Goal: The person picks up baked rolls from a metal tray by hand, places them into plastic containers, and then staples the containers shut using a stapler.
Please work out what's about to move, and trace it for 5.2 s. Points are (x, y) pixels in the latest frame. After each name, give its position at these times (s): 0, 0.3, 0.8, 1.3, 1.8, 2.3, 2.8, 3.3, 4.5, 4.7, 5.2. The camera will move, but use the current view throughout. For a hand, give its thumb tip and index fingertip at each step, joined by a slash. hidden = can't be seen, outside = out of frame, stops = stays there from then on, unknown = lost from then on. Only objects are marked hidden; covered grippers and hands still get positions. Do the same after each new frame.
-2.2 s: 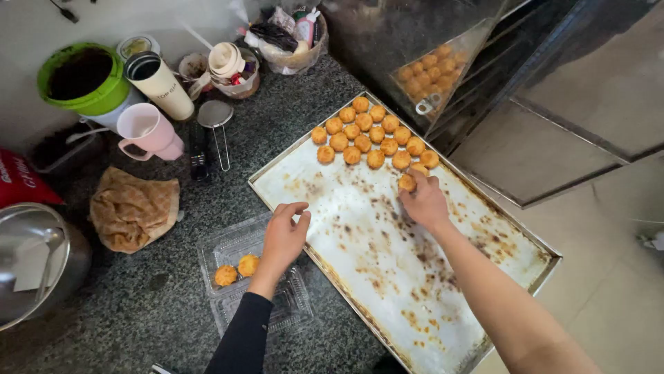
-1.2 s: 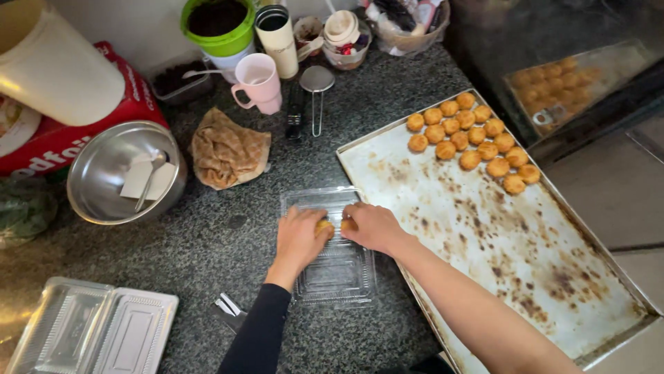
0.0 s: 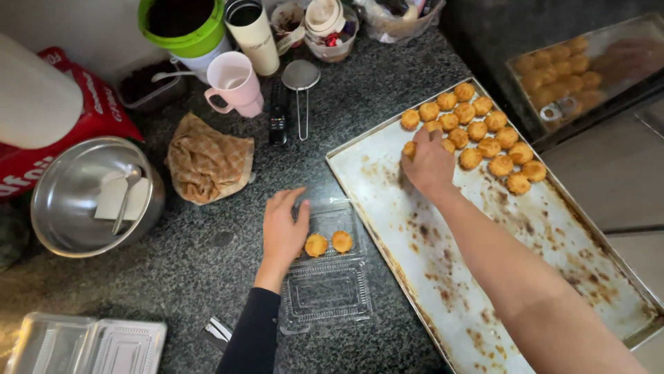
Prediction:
golden baked roll: (411, 150) (353, 166) (280, 238) stops
golden baked roll: (410, 119) (410, 119) (410, 119) (410, 119) (410, 119) (402, 124) (316, 217) (309, 242) stops
golden baked roll: (432, 129) (432, 129) (432, 129) (432, 129) (432, 129) (432, 129) (432, 129) (432, 129) (432, 129) (438, 149) (423, 169)
golden baked roll: (470, 159) (470, 159) (470, 159) (470, 159) (470, 159) (470, 159) (470, 159) (470, 159) (470, 159) (476, 168) (471, 175)
left hand: (306, 203)/(302, 190) (274, 211)/(267, 199) (256, 237)/(252, 228) (275, 214)/(272, 203) (326, 175)/(320, 161) (319, 176)/(313, 163) (269, 213)/(262, 201) (269, 235)/(264, 225) (428, 156)/(447, 133) (436, 161)/(441, 138) (427, 178)/(426, 150)
right hand: (404, 154)/(416, 140) (341, 171)/(357, 162) (268, 250)/(282, 229) (324, 216)/(331, 200) (410, 131)/(416, 106) (401, 136)/(404, 118) (303, 224)/(323, 206) (297, 255)/(313, 234) (485, 161)/(483, 142) (495, 170)/(495, 153) (480, 186)/(478, 157)

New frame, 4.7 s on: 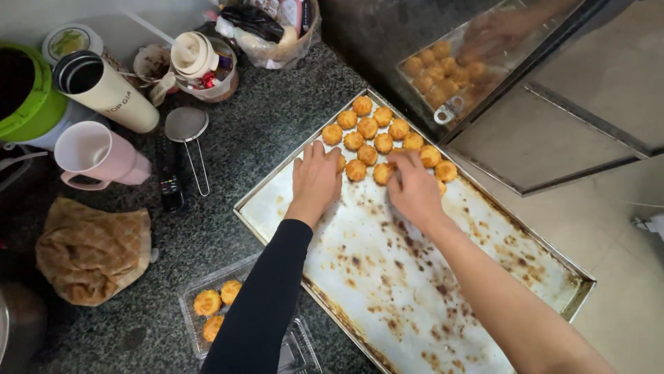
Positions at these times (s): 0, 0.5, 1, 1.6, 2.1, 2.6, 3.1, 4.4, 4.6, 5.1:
black stapler: outside outside outside outside outside outside outside outside outside (329, 370)
golden baked roll: (339, 161) (324, 186) (297, 227) (222, 275) (233, 272) (232, 275) (235, 273) (205, 296) stops
golden baked roll: (382, 173) (379, 180) (329, 215) (248, 267) (258, 264) (258, 262) (253, 266) (224, 289) stops
left hand: (338, 175)/(338, 151) (329, 196)/(322, 168) (301, 246)/(290, 218) (214, 306)/(203, 275) (227, 300)/(219, 271) (218, 301)/(201, 258) (221, 298)/(212, 272) outside outside outside
right hand: (393, 176)/(389, 159) (385, 193)/(376, 165) (328, 228)/(329, 200) (227, 305)/(226, 270) (243, 294)/(242, 266) (252, 288)/(242, 251) (249, 286)/(240, 266) outside outside outside

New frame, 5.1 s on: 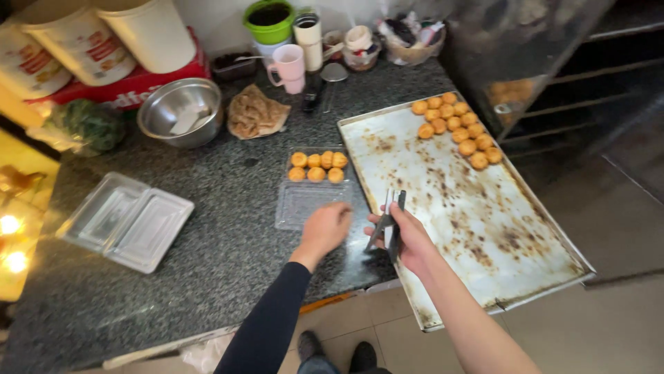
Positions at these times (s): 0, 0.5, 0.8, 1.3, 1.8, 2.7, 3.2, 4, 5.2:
clear plastic clamshell container: (315, 189) (296, 199) (255, 226) (256, 232) (262, 243) (288, 258) (287, 257) (288, 255) (296, 230)
black stapler: (390, 225) (389, 212) (344, 198) (329, 212) (362, 241) (334, 289) (326, 288) (322, 283) (339, 284)
golden baked roll: (335, 175) (323, 199) (273, 247) (246, 255) hidden hidden hidden hidden (301, 252)
golden baked roll: (299, 160) (297, 169) (286, 203) (276, 213) hidden hidden hidden hidden (293, 207)
golden baked roll: (314, 161) (311, 176) (289, 219) (272, 229) hidden hidden hidden hidden (303, 221)
golden baked roll: (327, 160) (322, 179) (291, 231) (271, 242) hidden hidden hidden hidden (312, 232)
golden baked roll: (339, 160) (333, 185) (293, 244) (269, 257) hidden hidden hidden hidden (321, 243)
left hand: (347, 216)/(349, 209) (281, 247)/(284, 235) (206, 242)/(210, 226) (235, 217)/(230, 198) (262, 242)/(258, 218) (284, 266)/(294, 238) (283, 263)/(291, 235) (282, 261)/(291, 235) (295, 271)/(297, 282)
right hand: (395, 204)/(382, 208) (388, 197)/(377, 203) (344, 185)/(330, 188) (305, 209)/(300, 206) (343, 230)/(334, 237) (330, 282)/(335, 312) (320, 281)/(328, 308) (315, 277)/(331, 301) (334, 273)/(336, 306)

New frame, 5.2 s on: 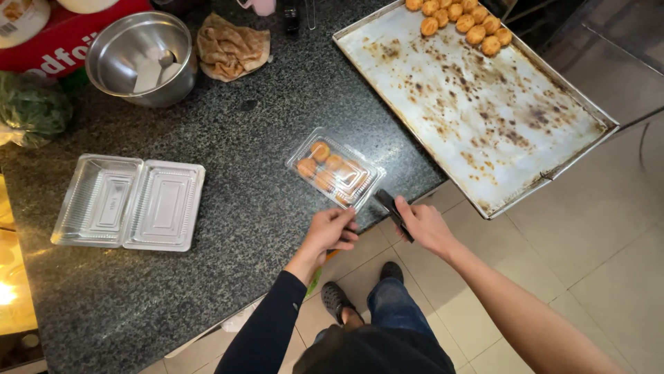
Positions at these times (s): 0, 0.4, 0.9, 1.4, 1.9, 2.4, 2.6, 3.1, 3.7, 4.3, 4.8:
clear plastic clamshell container: (335, 170) (332, 171) (333, 170) (332, 170) (327, 182) (317, 194) (313, 198) (304, 218) stops
black stapler: (393, 213) (381, 222) (373, 219) (370, 217) (418, 181) (400, 190) (408, 192) (391, 202) (378, 220) (368, 220) (366, 219)
golden baked roll: (320, 151) (315, 152) (318, 151) (317, 151) hidden hidden hidden (331, 228) (330, 231) stops
golden baked roll: (334, 162) (331, 163) (331, 162) (330, 162) hidden hidden hidden (312, 229) (314, 228) hidden hidden
left hand: (352, 210)/(353, 221) (351, 208)/(351, 218) (351, 209)/(352, 219) (350, 210)/(350, 220) (298, 208)/(297, 213) (337, 185)/(321, 162) (343, 211)/(331, 173) (346, 186)/(344, 183) (350, 196)/(350, 199) stops
right hand: (398, 199)/(402, 232) (385, 208)/(391, 240) (379, 210)/(390, 241) (375, 211)/(388, 234) (401, 181)/(398, 188) (385, 200)/(378, 190) (393, 198)/(386, 193) (386, 205)/(392, 222) (382, 213)/(394, 238) (373, 212)/(386, 232) (370, 215)/(390, 234)

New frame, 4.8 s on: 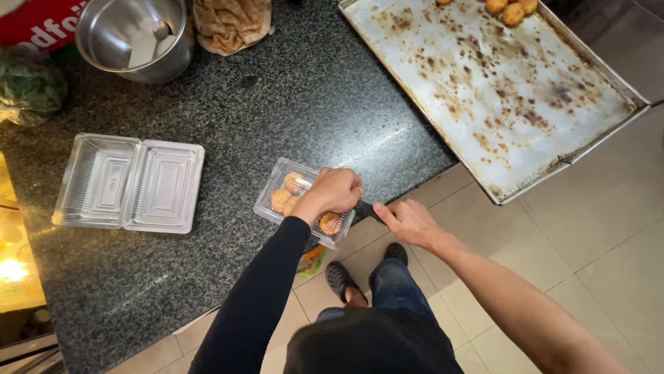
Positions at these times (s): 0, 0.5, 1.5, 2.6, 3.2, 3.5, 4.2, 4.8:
clear plastic clamshell container: (306, 203) (293, 200) (220, 264) hidden hidden hidden hidden hidden
black stapler: (371, 211) (374, 165) (334, 189) stops
golden baked roll: (330, 222) (321, 200) (222, 220) hidden hidden hidden hidden hidden
golden baked roll: hidden (301, 206) (237, 239) hidden hidden hidden hidden hidden
golden baked roll: hidden (284, 214) (247, 252) hidden hidden hidden hidden hidden
golden baked roll: hidden (266, 218) (259, 268) hidden hidden hidden hidden hidden
left hand: (359, 190)/(357, 191) (299, 180)/(287, 166) (222, 268)/(216, 276) outside unknown
right hand: (376, 207)/(396, 227) (369, 173)/(385, 168) (252, 250)/(264, 232) outside unknown

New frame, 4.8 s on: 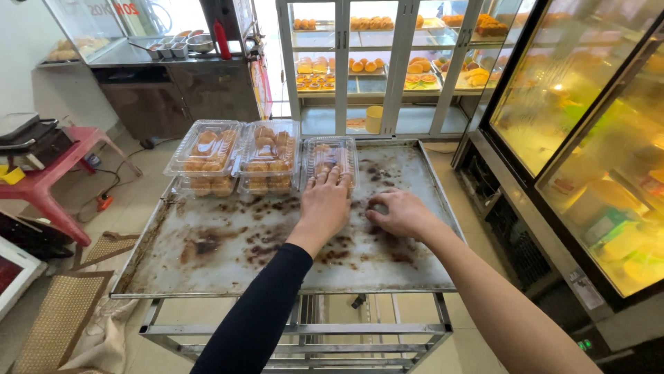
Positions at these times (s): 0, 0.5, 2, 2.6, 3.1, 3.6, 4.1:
clear plastic clamshell container: (329, 166) (349, 173) hidden hidden hidden hidden hidden
left hand: (348, 203)/(346, 171) (447, 212)/(448, 175) outside outside outside outside outside
right hand: (370, 216)/(371, 204) (454, 180)/(417, 172) unknown

